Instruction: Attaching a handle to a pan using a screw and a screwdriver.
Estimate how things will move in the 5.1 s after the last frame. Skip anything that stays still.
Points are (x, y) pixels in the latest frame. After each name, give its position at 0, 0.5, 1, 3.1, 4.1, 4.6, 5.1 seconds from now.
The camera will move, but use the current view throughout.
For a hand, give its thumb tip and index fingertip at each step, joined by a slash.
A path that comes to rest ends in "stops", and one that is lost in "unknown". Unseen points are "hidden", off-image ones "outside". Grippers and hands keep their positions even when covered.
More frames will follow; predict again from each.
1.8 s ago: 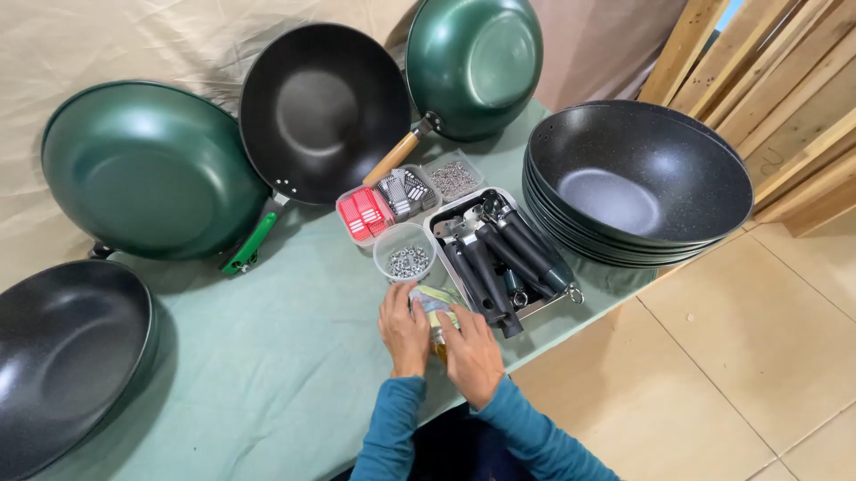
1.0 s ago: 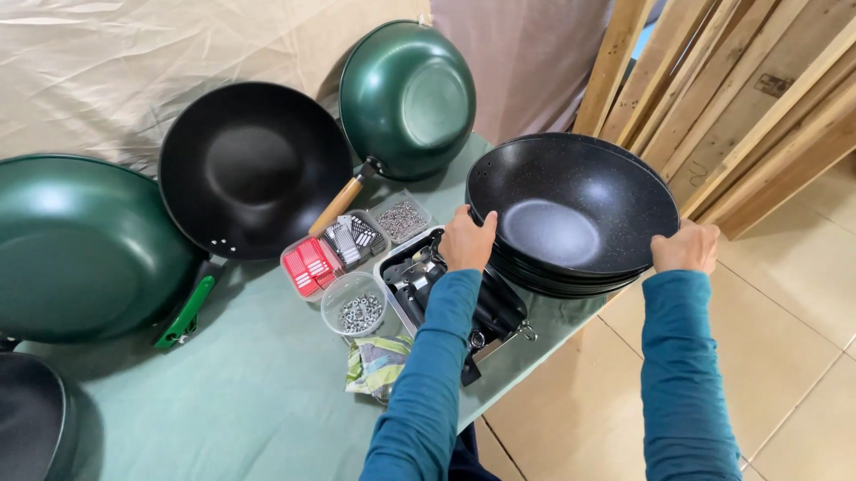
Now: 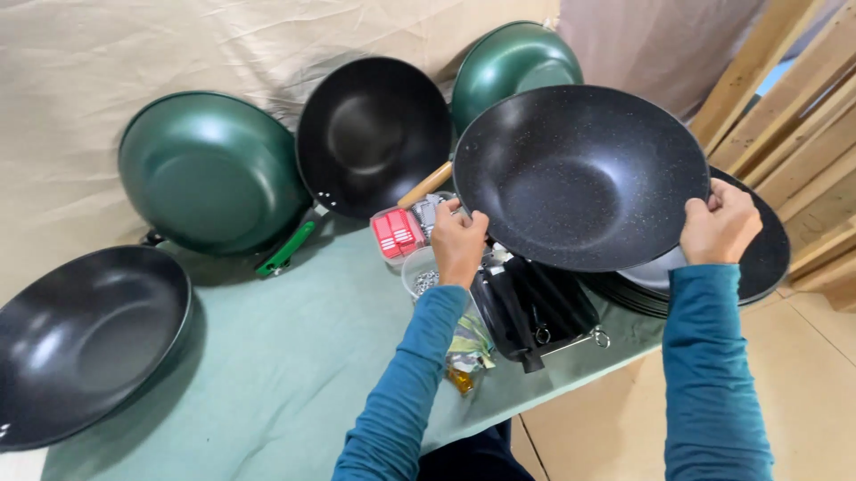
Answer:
green wok with speckled black interior: (580, 178) (390, 251) (340, 298) (250, 390) (280, 416) (290, 361) (289, 351)
left hand: (476, 216)/(465, 204) (320, 332)/(307, 325) (299, 389)/(287, 384) unknown
right hand: (698, 208)/(718, 216) (495, 230)/(495, 207) (423, 256)/(417, 235) outside (388, 396)/(390, 403) (362, 413)/(363, 430) (348, 415)/(349, 427)

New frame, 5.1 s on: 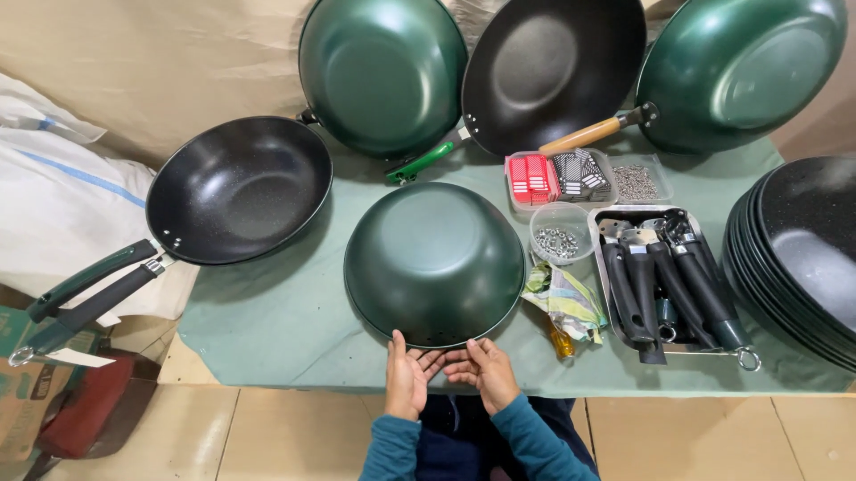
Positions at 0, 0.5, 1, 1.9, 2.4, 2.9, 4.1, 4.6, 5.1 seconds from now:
patterned folded cloth: (563, 301) (553, 289) (534, 313) (446, 362) (435, 367) (440, 363) (436, 355) stops
black pan handle with metal bracket: (642, 291) (642, 291) (642, 291) (642, 291) (642, 291) (642, 291) (642, 291) (656, 285) (572, 245)
left hand: (394, 331)/(412, 326) (395, 322)/(410, 322) (392, 321)/(407, 320) (399, 325)/(408, 330) (407, 327)/(414, 336) (420, 336)/(422, 347) (627, 313)/(630, 306) (658, 317)/(657, 311) (575, 263)/(576, 244)
right hand: (468, 340)/(465, 351) (549, 318)/(566, 291) (561, 341)/(547, 320) (473, 352)/(460, 360) (469, 390)/(449, 350) (465, 398)/(449, 354) (661, 312)/(651, 295) (659, 318)/(669, 292) (578, 276)/(584, 251)

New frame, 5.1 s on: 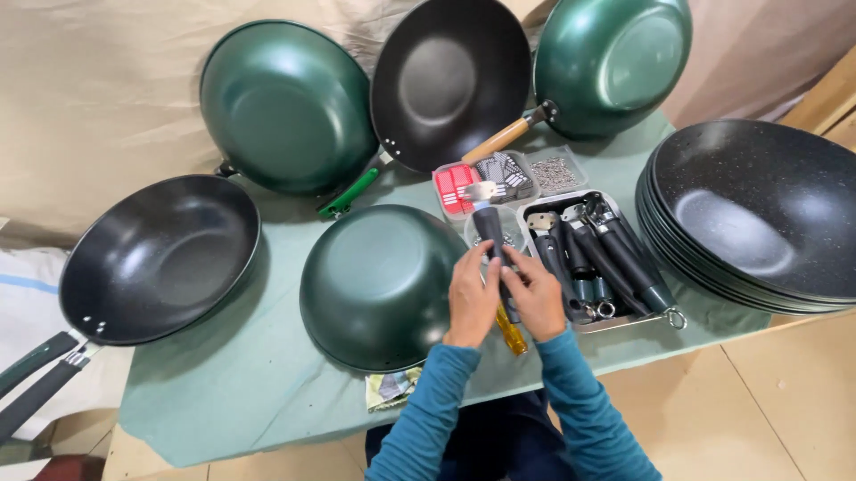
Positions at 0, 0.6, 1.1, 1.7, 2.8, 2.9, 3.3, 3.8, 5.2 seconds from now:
black pan handle with metal bracket: (492, 243) (376, 260) stops
left hand: (496, 260)/(493, 242) (374, 266)/(371, 253) (366, 266)/(365, 252) (474, 244)/(480, 236) (472, 216)/(471, 225) (472, 217)/(471, 226) (472, 218)/(472, 224) (473, 219)/(473, 225) (438, 263)/(439, 251)
right hand: (505, 271)/(505, 247) (384, 275)/(385, 257) (378, 277)/(382, 259) (504, 229)/(500, 224) (490, 227)/(490, 232) (490, 226)/(489, 230) (490, 228)/(486, 230) (487, 225)/(488, 229) (439, 238)/(431, 231)

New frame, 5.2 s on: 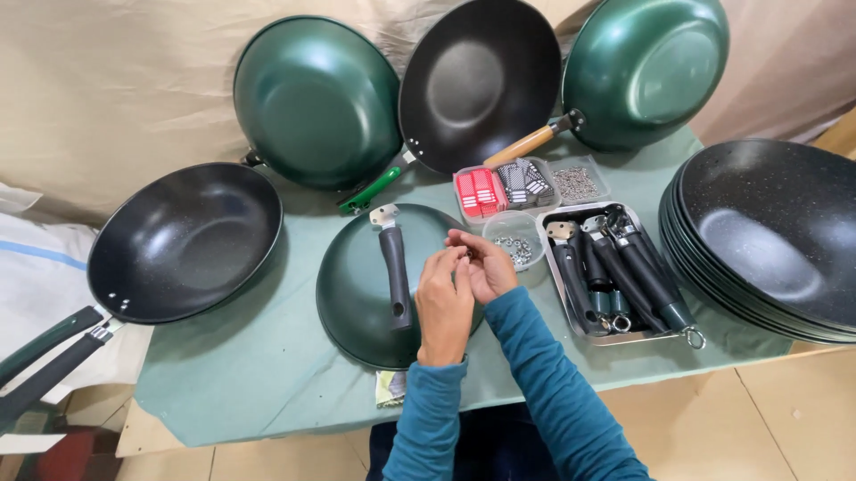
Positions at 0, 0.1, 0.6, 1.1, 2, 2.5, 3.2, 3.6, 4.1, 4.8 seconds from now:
green wok with speckled black interior: (395, 285) (395, 285) (395, 285) (395, 285) (395, 285) (405, 289) (409, 297) (410, 295) (409, 291) (409, 286)
black pan handle with metal bracket: (395, 267) (395, 267) (393, 265) (402, 314) (450, 435) (459, 444) (463, 445) (463, 439) (463, 434) (461, 424)
left hand: (461, 261)/(462, 249) (442, 264)/(441, 251) (404, 298)/(378, 283) (408, 361)/(386, 344) (386, 370)/(385, 366) (400, 363)/(392, 375) (407, 363)/(442, 361) (427, 363)/(446, 364) (431, 357)/(445, 359) (427, 345)/(445, 351)
right hand: (461, 237)/(452, 230) (445, 234)/(436, 228) (404, 255)/(405, 250) (396, 319)/(423, 343) (442, 438)/(441, 462) (455, 452)/(458, 478) (456, 453)/(462, 480) (456, 447)/(463, 475) (457, 443)/(469, 472) (465, 421)/(455, 461)

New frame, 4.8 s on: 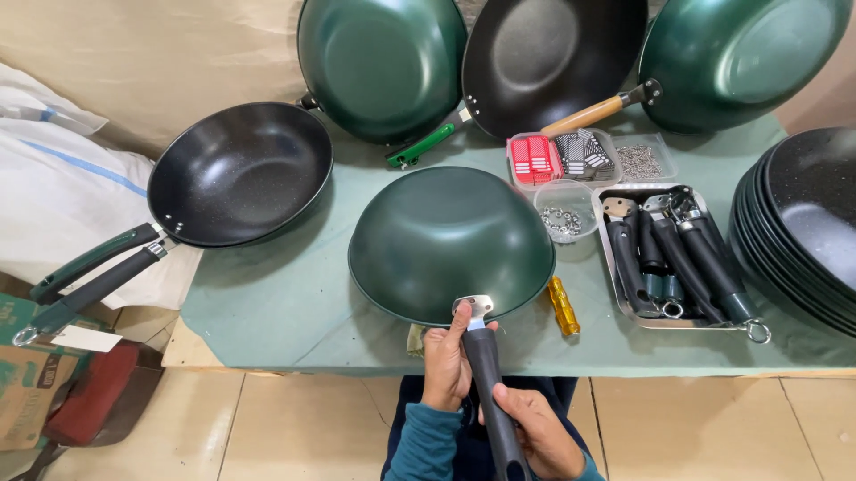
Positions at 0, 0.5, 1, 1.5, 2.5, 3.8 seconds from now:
black pan handle with metal bracket: (490, 385) (487, 376) (487, 370) (483, 367) (484, 373) (477, 371)
left hand: (465, 303)/(482, 313) (465, 299)/(482, 309) (465, 299)/(482, 308) (464, 299)/(480, 311) (464, 300)/(476, 305) (454, 297)/(457, 293)
right hand: (495, 382)/(480, 419) (490, 379)/(478, 417) (490, 377)/(480, 415) (493, 376)/(488, 410) (528, 311)/(521, 316) (481, 295)/(472, 286)

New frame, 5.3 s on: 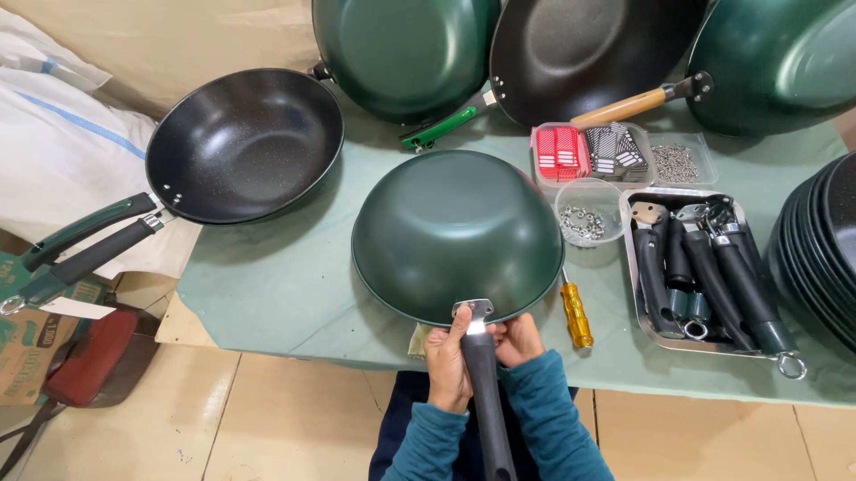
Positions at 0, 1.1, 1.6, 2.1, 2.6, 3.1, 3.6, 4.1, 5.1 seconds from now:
small metal screw and nut: hidden (502, 299) (481, 302) hidden hidden hidden hidden hidden hidden
left hand: (464, 308)/(478, 314) (475, 299)/(475, 297) stops
right hand: (500, 298)/(500, 311) (504, 306)/(492, 280) (488, 306)/(484, 294) (477, 301)/(472, 291) (482, 302)/(470, 293) (485, 308)/(477, 297) (485, 305)/(472, 298) (487, 305)/(473, 296) (485, 309)/(478, 295)

